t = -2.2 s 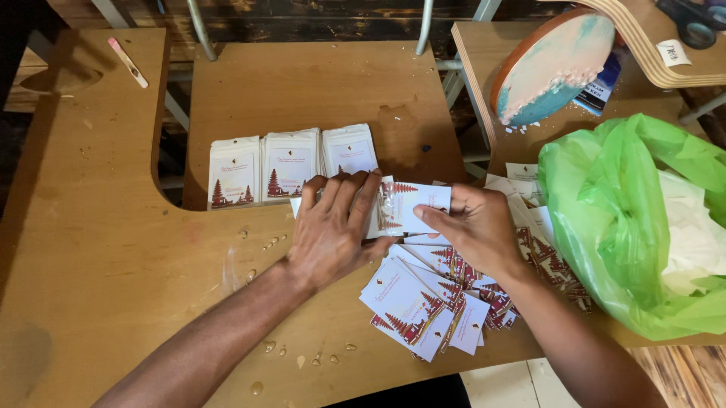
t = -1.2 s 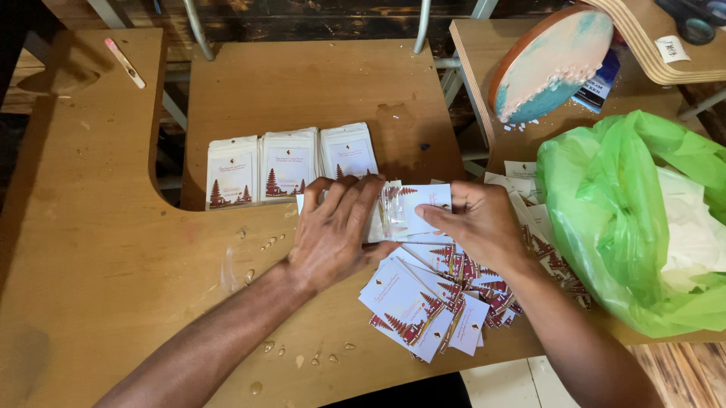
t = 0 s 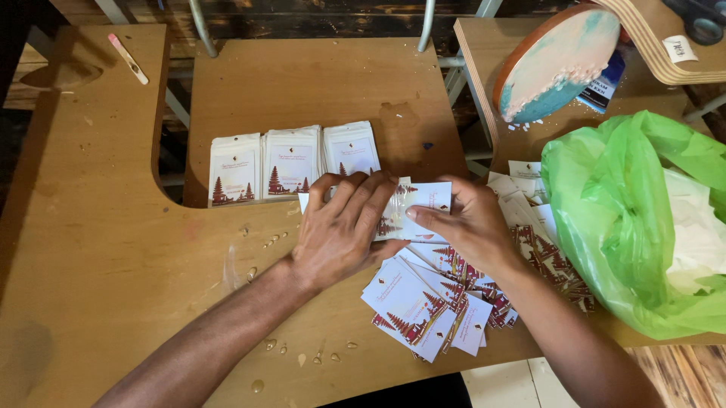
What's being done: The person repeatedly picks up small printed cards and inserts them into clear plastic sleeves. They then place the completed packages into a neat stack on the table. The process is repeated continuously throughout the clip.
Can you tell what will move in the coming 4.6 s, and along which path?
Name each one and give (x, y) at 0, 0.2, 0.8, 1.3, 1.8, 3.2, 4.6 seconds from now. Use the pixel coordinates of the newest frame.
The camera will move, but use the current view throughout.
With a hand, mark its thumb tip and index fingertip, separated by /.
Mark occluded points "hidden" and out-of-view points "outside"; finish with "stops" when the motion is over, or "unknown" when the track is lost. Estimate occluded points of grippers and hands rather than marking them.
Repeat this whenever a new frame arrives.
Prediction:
white card with red temple print: (412, 210) (413, 212) (414, 225) (423, 217) (418, 222) (399, 225) (381, 216)
clear plastic sleeve with white back: (355, 210) (358, 211) (370, 223) (385, 214) (389, 222) (389, 225) (389, 213)
left hand: (411, 235)/(395, 179) (413, 239)/(396, 183) (421, 258)/(410, 196) (368, 201)/(356, 173) (383, 219)/(380, 210) (384, 219)/(380, 220) (383, 208)/(381, 209)
right hand: (417, 212)/(417, 198) (414, 215)/(415, 202) (404, 224)/(408, 200) (410, 218)/(414, 222) (410, 223)/(424, 227) (417, 231)/(434, 245) (422, 207)/(428, 226)

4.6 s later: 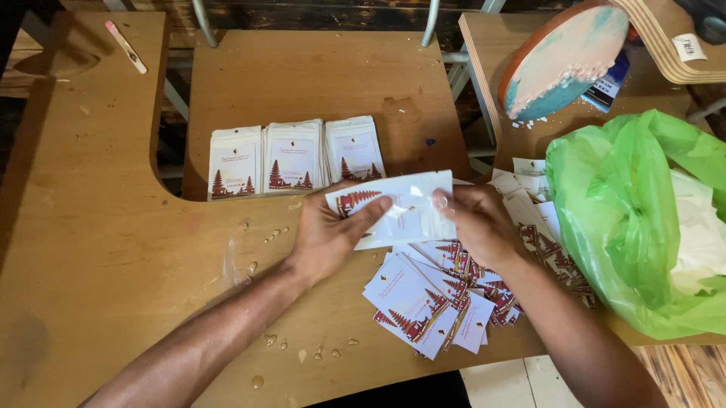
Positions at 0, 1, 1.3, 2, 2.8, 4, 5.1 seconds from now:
white card with red temple print: (383, 213) (406, 275) (406, 276) (399, 263) (399, 256) (421, 192) (364, 153)
clear plastic sleeve with white back: (391, 211) (406, 265) (406, 266) (400, 254) (399, 246) (421, 181) (364, 147)
left hand: (386, 205)/(384, 206) (401, 230)/(379, 252) (400, 230)/(378, 252) (393, 220)/(369, 243) (378, 207)/(366, 230) (405, 220)/(394, 229) (412, 261)/(418, 226)
right hand: (426, 204)/(430, 224) (411, 231)/(418, 243) (412, 232)/(419, 245) (406, 222)/(417, 237) (423, 206)/(428, 224) (455, 168)/(447, 167) (385, 134)/(383, 131)

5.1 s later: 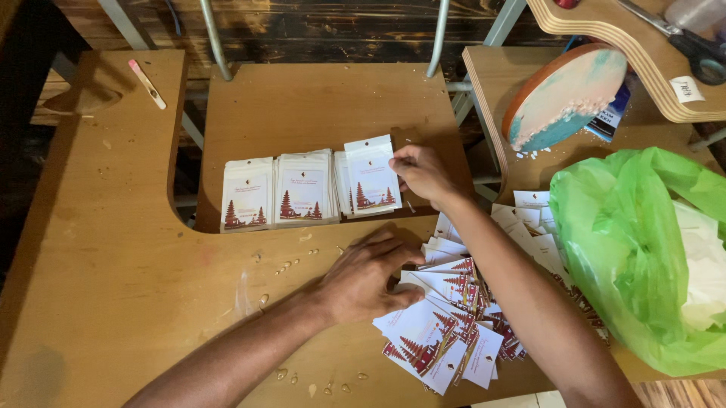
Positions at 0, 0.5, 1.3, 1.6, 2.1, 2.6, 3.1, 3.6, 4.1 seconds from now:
clear plastic sleeve with white back: hidden hidden hidden hidden (688, 244) (692, 246) outside (527, 202) (360, 225)
left hand: (421, 293)/(426, 258) (417, 287)/(421, 261) (413, 280)/(415, 270) (417, 282)/(417, 274) (414, 281)/(416, 270) (415, 281)/(417, 272) (416, 282)/(418, 272) (415, 276)/(415, 268) (397, 252)/(400, 262)
right hand: (393, 162)/(391, 158) (387, 170)/(387, 164) (565, 190)/(557, 178) outside (669, 252)/(678, 233) (723, 245)/(722, 242) outside (628, 186)/(647, 177) (405, 212)/(412, 186)

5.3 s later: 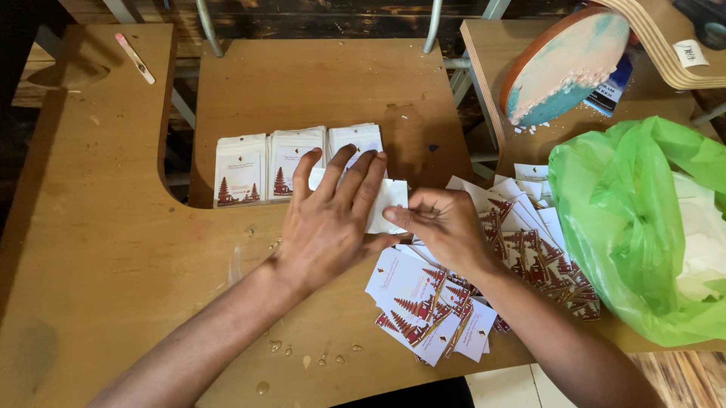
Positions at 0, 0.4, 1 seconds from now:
right hand: (392, 213)/(400, 224) (403, 199)/(398, 214) (402, 199)/(389, 206)

